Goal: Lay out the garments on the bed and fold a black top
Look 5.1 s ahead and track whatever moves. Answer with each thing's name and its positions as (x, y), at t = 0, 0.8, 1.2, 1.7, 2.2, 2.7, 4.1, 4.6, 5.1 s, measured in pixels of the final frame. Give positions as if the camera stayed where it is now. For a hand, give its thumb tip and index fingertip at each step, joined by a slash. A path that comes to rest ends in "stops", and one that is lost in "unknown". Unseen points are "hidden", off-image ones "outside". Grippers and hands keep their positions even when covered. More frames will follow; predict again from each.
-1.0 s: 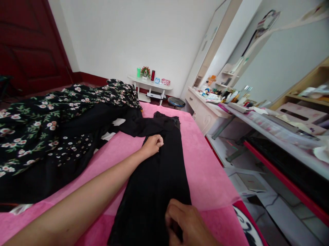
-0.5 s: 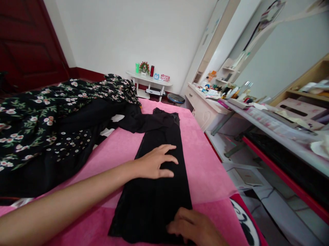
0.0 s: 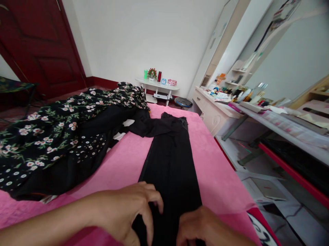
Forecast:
black long-sleeved top: (170, 164) (164, 156) (165, 154) (166, 155) (170, 157) (172, 153) (172, 155) (174, 148) (172, 146)
left hand: outside (137, 130)/(143, 122) (146, 108)/(145, 113) (137, 107)/(141, 107) (163, 141)/(174, 146) (158, 186)/(180, 164) (179, 147)/(177, 136) (178, 145)/(174, 134) (178, 145)/(173, 134)
right hand: outside (169, 134)/(173, 129) (175, 132)/(175, 129) (177, 132)/(175, 130) (204, 133)/(196, 129) (200, 131)/(189, 131) (181, 132)/(181, 130) (175, 122)/(175, 120) (163, 122)/(164, 118)

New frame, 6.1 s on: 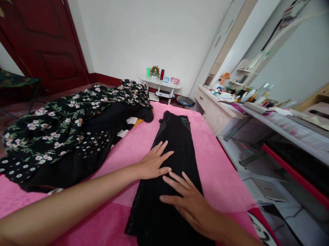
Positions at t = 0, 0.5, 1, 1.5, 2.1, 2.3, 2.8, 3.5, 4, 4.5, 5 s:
black long-sleeved top: (172, 164) (171, 166) (172, 159) (180, 162) (172, 148) (174, 146) (177, 124) (175, 128) stops
left hand: (170, 170)/(174, 151) (153, 177)/(165, 166) (146, 187)/(164, 188) unknown
right hand: (179, 206)/(164, 197) outside (195, 201)/(180, 193) (209, 162)/(198, 154) (185, 132)/(187, 130) (188, 122)/(189, 121) (197, 139)/(192, 128) (179, 127)/(181, 121) (178, 127)/(183, 123) (179, 116)/(182, 112) (186, 123)/(190, 121)

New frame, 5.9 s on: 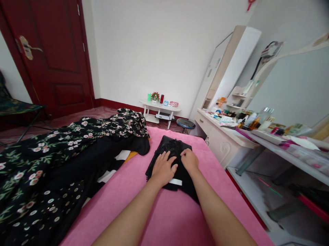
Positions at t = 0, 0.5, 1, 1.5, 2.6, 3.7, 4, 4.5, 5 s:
left hand: (176, 165)/(176, 156) (176, 164)/(176, 156) (176, 164)/(176, 157) (176, 164)/(177, 157) (171, 158)/(173, 153) (172, 163)/(171, 163) (172, 163)/(172, 164) (172, 163)/(174, 164) (170, 161)/(171, 160)
right hand: (185, 155)/(181, 154) (178, 143)/(179, 139) (183, 143)/(182, 143) (192, 143)/(190, 145) (178, 158)/(177, 157) (172, 164)/(173, 163) (172, 164)/(173, 165) (172, 165)/(174, 166) (264, 240)/(257, 232)

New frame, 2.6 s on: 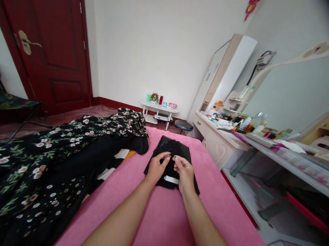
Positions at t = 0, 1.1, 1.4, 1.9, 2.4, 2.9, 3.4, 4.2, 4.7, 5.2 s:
black long-sleeved top: (172, 159) (172, 159) (172, 159) (172, 159) (172, 159) (172, 159) (172, 159) (179, 163) (186, 151) (191, 143)
left hand: (169, 158)/(171, 153) (170, 162)/(170, 162) (170, 163)/(170, 164) (170, 163)/(172, 164) (168, 161)/(169, 160) (168, 161)/(169, 159) (167, 160)/(169, 159) (179, 172)/(176, 162) (168, 171)/(176, 170) (170, 174)/(177, 174)
right hand: (177, 158)/(175, 157) (170, 163)/(171, 163) (170, 164)/(171, 164) (170, 165)/(172, 165) (252, 233)/(247, 227) outside unknown

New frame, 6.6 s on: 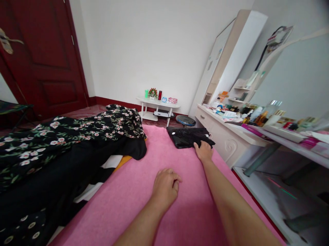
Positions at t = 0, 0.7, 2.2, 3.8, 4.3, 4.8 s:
black long-sleeved top: (190, 138) (191, 138) (198, 143) stops
right hand: (194, 142)/(199, 141) (185, 145)/(184, 138) (187, 150)/(194, 145) (172, 175)/(177, 167) unknown

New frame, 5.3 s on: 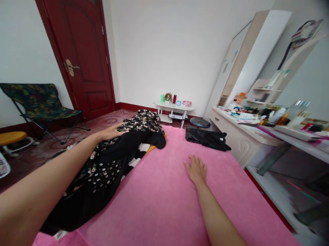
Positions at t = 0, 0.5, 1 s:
black floral garment: (103, 140) (110, 134) (167, 139)
left hand: (129, 131)/(126, 122) (119, 122)/(119, 124) (205, 160)/(203, 144)
right hand: (187, 162)/(190, 157) (187, 162)/(190, 157) (229, 164)/(217, 154)

